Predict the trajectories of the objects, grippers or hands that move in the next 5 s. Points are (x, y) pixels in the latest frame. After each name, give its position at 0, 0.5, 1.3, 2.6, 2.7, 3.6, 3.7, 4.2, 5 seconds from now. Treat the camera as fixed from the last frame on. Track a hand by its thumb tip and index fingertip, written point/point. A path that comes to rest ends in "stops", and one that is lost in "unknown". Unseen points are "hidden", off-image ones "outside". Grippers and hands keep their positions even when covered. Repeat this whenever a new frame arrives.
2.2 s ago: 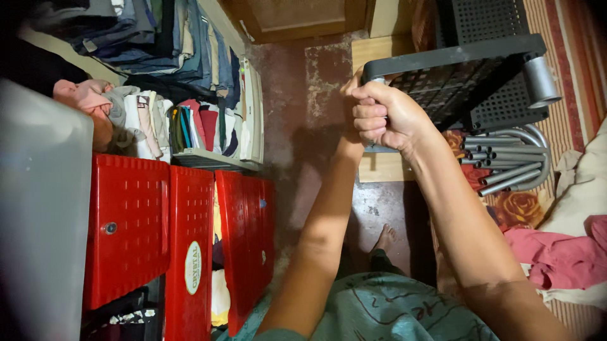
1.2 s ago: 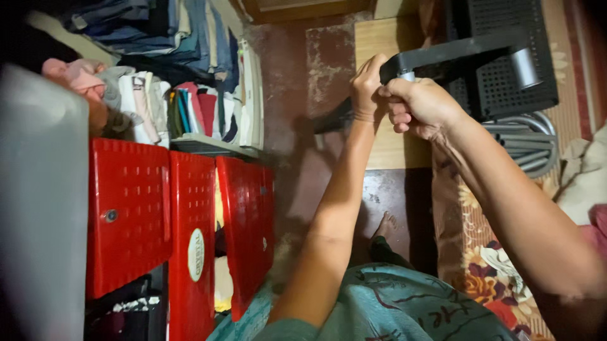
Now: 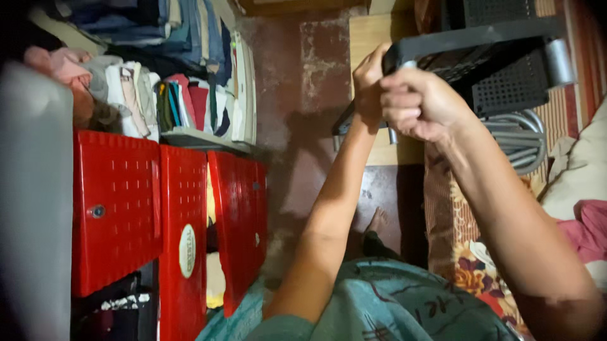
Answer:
black perforated plastic shelf panel: (446, 66) (451, 70) (459, 63) (454, 58) (435, 54) (451, 72) (453, 70) (454, 67) (439, 63)
short gray tube leg: (408, 83) (408, 83) (400, 80) (405, 70) (408, 68) (390, 84) (391, 83) (394, 83) (404, 88)
short gray tube leg: (560, 63) (561, 72) (574, 51) (560, 68) (542, 58) (561, 66) (562, 66) (560, 67) (550, 44)
left hand: (403, 69)/(396, 50) (410, 55)/(406, 51) (400, 63)/(398, 52) (398, 44)/(388, 16) (395, 44)/(388, 17) (390, 57)/(391, 52) (391, 56)/(390, 53) (390, 49)/(391, 41) (380, 49)/(370, 41)
right hand: (385, 86)/(407, 92) (386, 79)/(409, 89) (386, 70)/(412, 84) (378, 72)/(398, 84) (384, 73)/(394, 85) (368, 87)/(379, 98) (370, 86)/(391, 95) (374, 86)/(378, 96) (397, 92)/(394, 85)

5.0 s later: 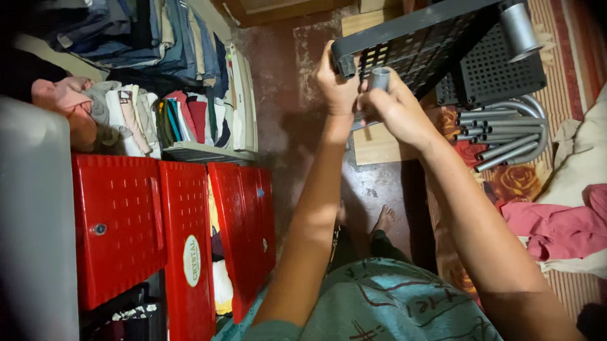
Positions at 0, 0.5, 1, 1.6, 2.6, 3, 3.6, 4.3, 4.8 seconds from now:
black perforated plastic shelf panel: (413, 59) (395, 71) (404, 80) (410, 77) (418, 71) (422, 69) (423, 70) (413, 73) (387, 85)
short gray tube leg: (377, 87) (420, 86) (459, 96) (479, 120) (493, 151) (495, 155) (494, 170) (498, 159) (497, 169)
short gray tube leg: (519, 31) (503, 44) (505, 55) (512, 56) (507, 52) (508, 56) (505, 62) (498, 63) (480, 68)
left hand: (354, 50)/(342, 43) (351, 54)/(339, 50) (361, 57)/(348, 51) (368, 53)/(359, 49) (373, 50)/(368, 56) (379, 46)/(373, 52) (381, 46)/(374, 50) (370, 51)/(364, 56) (341, 66)/(338, 70)
right hand: (370, 92)/(368, 85) (402, 98)/(403, 81) (436, 106)/(444, 88) (461, 126)/(473, 118) (478, 149)/(487, 148) (483, 152)/(489, 153) (488, 169)/(494, 167) (489, 155)/(506, 148) (433, 71)/(442, 55)

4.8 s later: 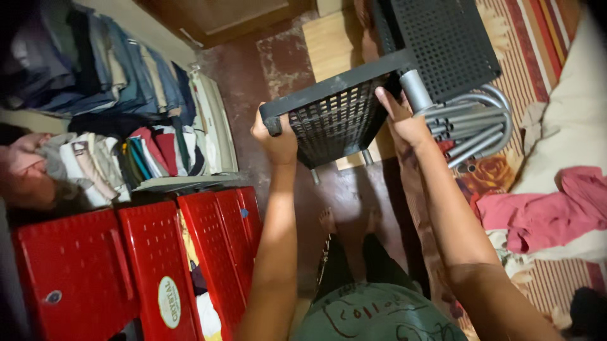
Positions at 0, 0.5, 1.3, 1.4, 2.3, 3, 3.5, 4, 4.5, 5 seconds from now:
black perforated plastic shelf panel: (334, 114) (307, 120) (281, 128) (280, 129) (283, 145) (274, 119) (267, 118) (291, 128) (270, 120) (272, 125)
short gray tube leg: (416, 92) (341, 111) (326, 118) (324, 119) (317, 123) (328, 119) (320, 120) stops
left hand: (282, 105)/(280, 110) (258, 111)/(239, 78) (303, 94)/(304, 80) (301, 95)/(299, 79) (296, 97)/(296, 88) (299, 100)/(303, 91) (294, 99)/(295, 91) (295, 109)/(295, 91) (299, 103)/(298, 93) (298, 101)/(297, 91)
right hand: (379, 92)/(388, 73) (341, 108)/(336, 96) (314, 96)/(318, 111) (311, 100)/(319, 112) (306, 108)/(318, 119) (313, 117)/(324, 130) (306, 118)/(317, 131) (306, 118)/(311, 131) (306, 112)/(318, 123) (305, 112)/(325, 126)

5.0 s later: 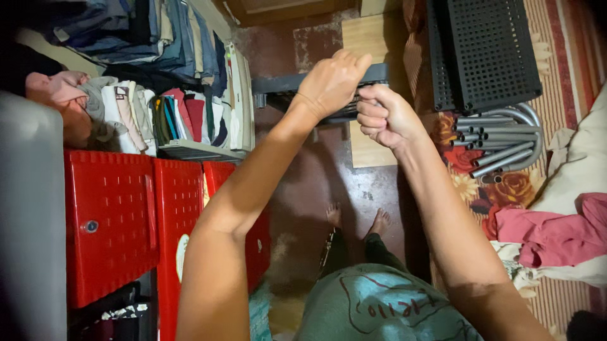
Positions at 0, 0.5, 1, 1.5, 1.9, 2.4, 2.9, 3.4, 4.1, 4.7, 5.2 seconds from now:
left hand: (355, 77)/(358, 65) (354, 73)/(359, 59) (363, 81)/(370, 65) (357, 82)/(363, 71) (361, 76)/(366, 63) (358, 75)/(360, 66) (352, 84)/(358, 75) (364, 76)/(366, 54) (349, 72)/(356, 57) (355, 75)/(359, 63) (349, 71)/(355, 62)
right hand: (365, 86)/(383, 103) (364, 84)/(385, 100) (379, 88)/(388, 103) (365, 98)/(368, 107) (371, 89)/(388, 102) (366, 96)/(381, 107) (361, 100)/(361, 108) (368, 85)/(387, 98) (360, 90)/(376, 100) (366, 90)/(381, 103) (360, 91)/(365, 100)

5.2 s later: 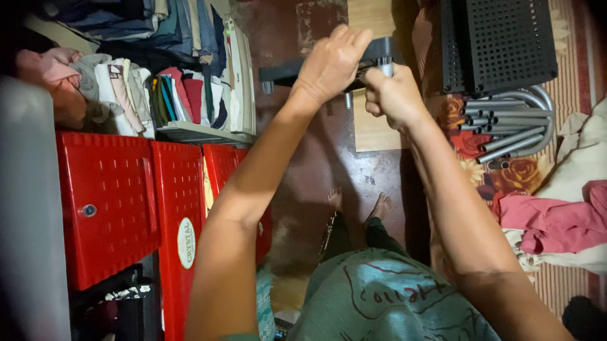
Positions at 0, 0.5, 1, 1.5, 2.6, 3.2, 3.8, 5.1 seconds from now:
black perforated plastic shelf panel: (327, 74) (327, 77) (328, 75) (326, 75) (346, 76) (366, 74) (377, 79) (389, 77)
short gray tube leg: (386, 74) (383, 79) (385, 76) (385, 77) (409, 84) (437, 83) (456, 100) (482, 147)
left hand: (354, 53)/(361, 42) (353, 58)/(359, 45) (354, 52)/(360, 41) (355, 53)/(360, 41) (363, 50)/(370, 41) (385, 54)/(393, 45) (388, 58)/(397, 48) (396, 60)/(407, 48)
right hand: (366, 75)/(371, 84) (366, 77)/(370, 87) (366, 75)/(370, 86) (366, 80)/(367, 88) (391, 99)/(393, 84) (411, 96)/(420, 79) (429, 113)/(440, 95) (464, 149)/(475, 140)

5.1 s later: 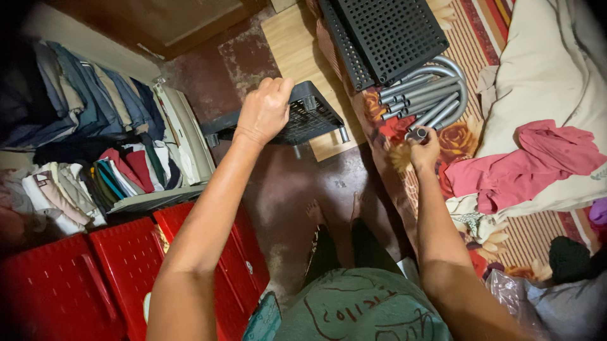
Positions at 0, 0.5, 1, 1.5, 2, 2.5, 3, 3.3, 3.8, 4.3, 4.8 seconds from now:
black perforated plastic shelf panel: (283, 119) (285, 113) (290, 106) (283, 111) (279, 114) (266, 130) (238, 142) (236, 147) (235, 147) (233, 153) (264, 143)
short gray tube leg: (419, 135) (435, 149) (436, 150) (437, 149) (434, 146) (436, 153) stops
left hand: (285, 101)/(286, 91) (289, 97)/(292, 85) (290, 93)/(294, 80) (283, 98)/(287, 86) (276, 99)/(280, 92) (265, 111)/(268, 103) (216, 135)/(212, 129) (206, 142)/(199, 132) (188, 154)/(190, 150) (188, 183)/(172, 149) (245, 143)/(238, 139)
right hand: (410, 138)/(417, 127) (426, 144)/(439, 139) (428, 144)/(438, 142) (430, 140)/(440, 142) (430, 141)/(440, 134) (349, 110)/(347, 93) (299, 125)/(291, 113) (290, 121)/(280, 109) (275, 128)/(263, 119) (274, 131)/(262, 122) (256, 144)/(244, 133)

